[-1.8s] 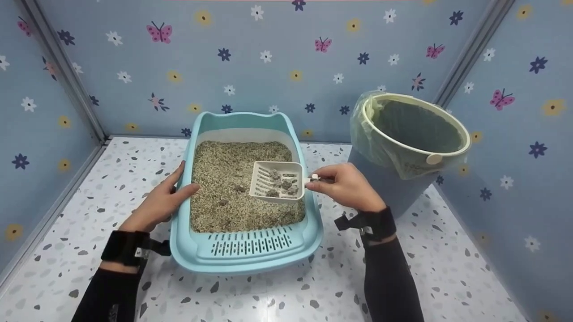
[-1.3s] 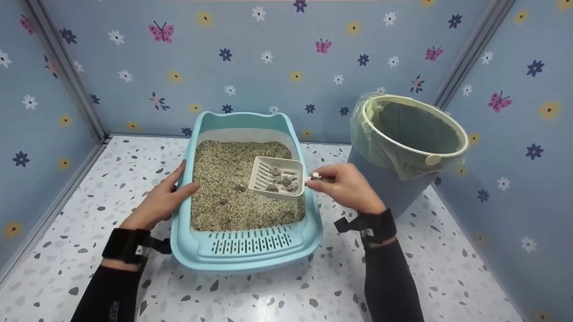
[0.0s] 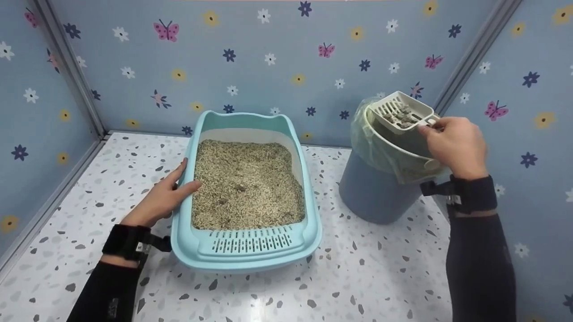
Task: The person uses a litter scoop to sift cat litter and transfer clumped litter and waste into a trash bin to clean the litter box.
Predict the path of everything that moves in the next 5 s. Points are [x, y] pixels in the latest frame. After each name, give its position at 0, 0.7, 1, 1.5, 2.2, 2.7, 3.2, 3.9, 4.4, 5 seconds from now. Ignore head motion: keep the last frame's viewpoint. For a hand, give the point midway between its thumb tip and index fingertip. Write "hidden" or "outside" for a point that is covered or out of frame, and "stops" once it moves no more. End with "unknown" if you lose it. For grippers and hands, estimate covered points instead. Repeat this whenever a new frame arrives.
white slotted litter scoop: [404, 113] [401, 118] [399, 118] [391, 97] [286, 181] [287, 200] [280, 197] [264, 196] [249, 187] [234, 182]
right hand: [414, 128] [423, 133] [424, 129] [409, 119] [304, 171] [290, 164] [282, 163] [268, 177] [261, 180] [247, 181]

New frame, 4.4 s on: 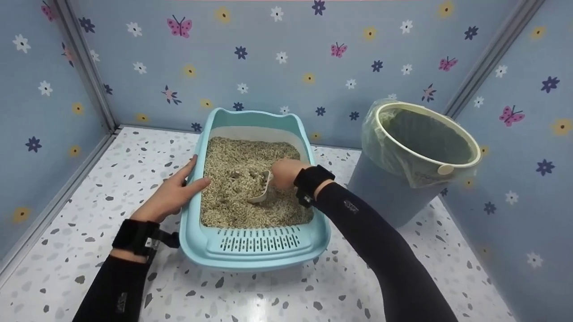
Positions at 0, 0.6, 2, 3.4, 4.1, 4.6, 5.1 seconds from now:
white slotted litter scoop: [257, 186] [243, 180] [230, 171] [231, 164] [250, 149] [271, 156] [286, 169]
right hand: [269, 179] [255, 180] [245, 173] [250, 167] [272, 154] [292, 162] [310, 176]

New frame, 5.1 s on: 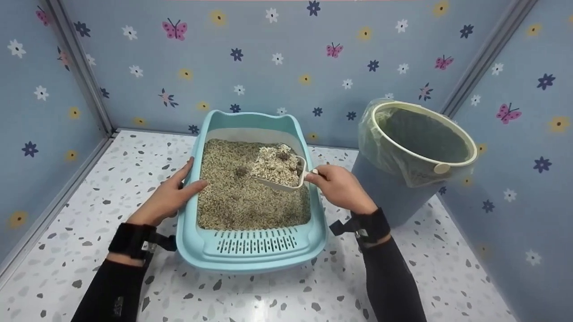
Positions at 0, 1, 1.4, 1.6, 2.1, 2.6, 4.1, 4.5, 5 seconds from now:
white slotted litter scoop: [282, 170] [290, 175] [283, 177] [286, 176] [284, 174] [285, 176] [279, 175] [285, 178] [289, 180]

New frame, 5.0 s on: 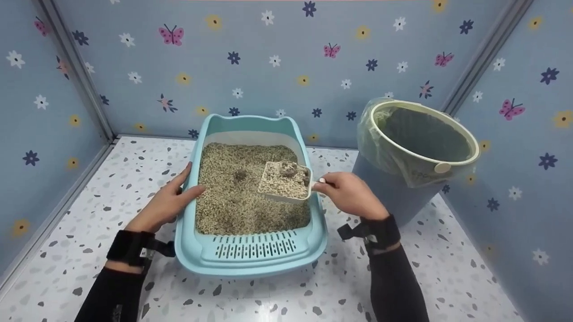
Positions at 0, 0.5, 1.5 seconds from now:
white slotted litter scoop: [287, 182] [272, 180] [285, 184]

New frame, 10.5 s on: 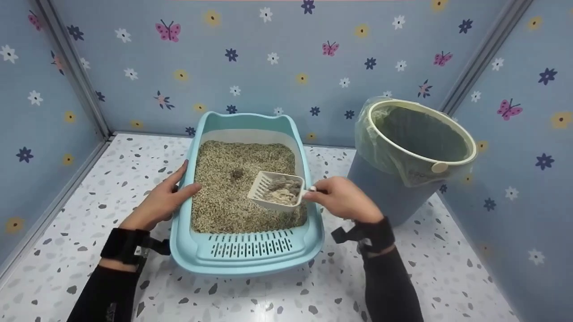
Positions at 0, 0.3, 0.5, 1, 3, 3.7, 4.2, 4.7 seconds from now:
white slotted litter scoop: [279, 191] [275, 187] [272, 183] hidden [277, 191] [279, 194] [305, 158] [389, 108]

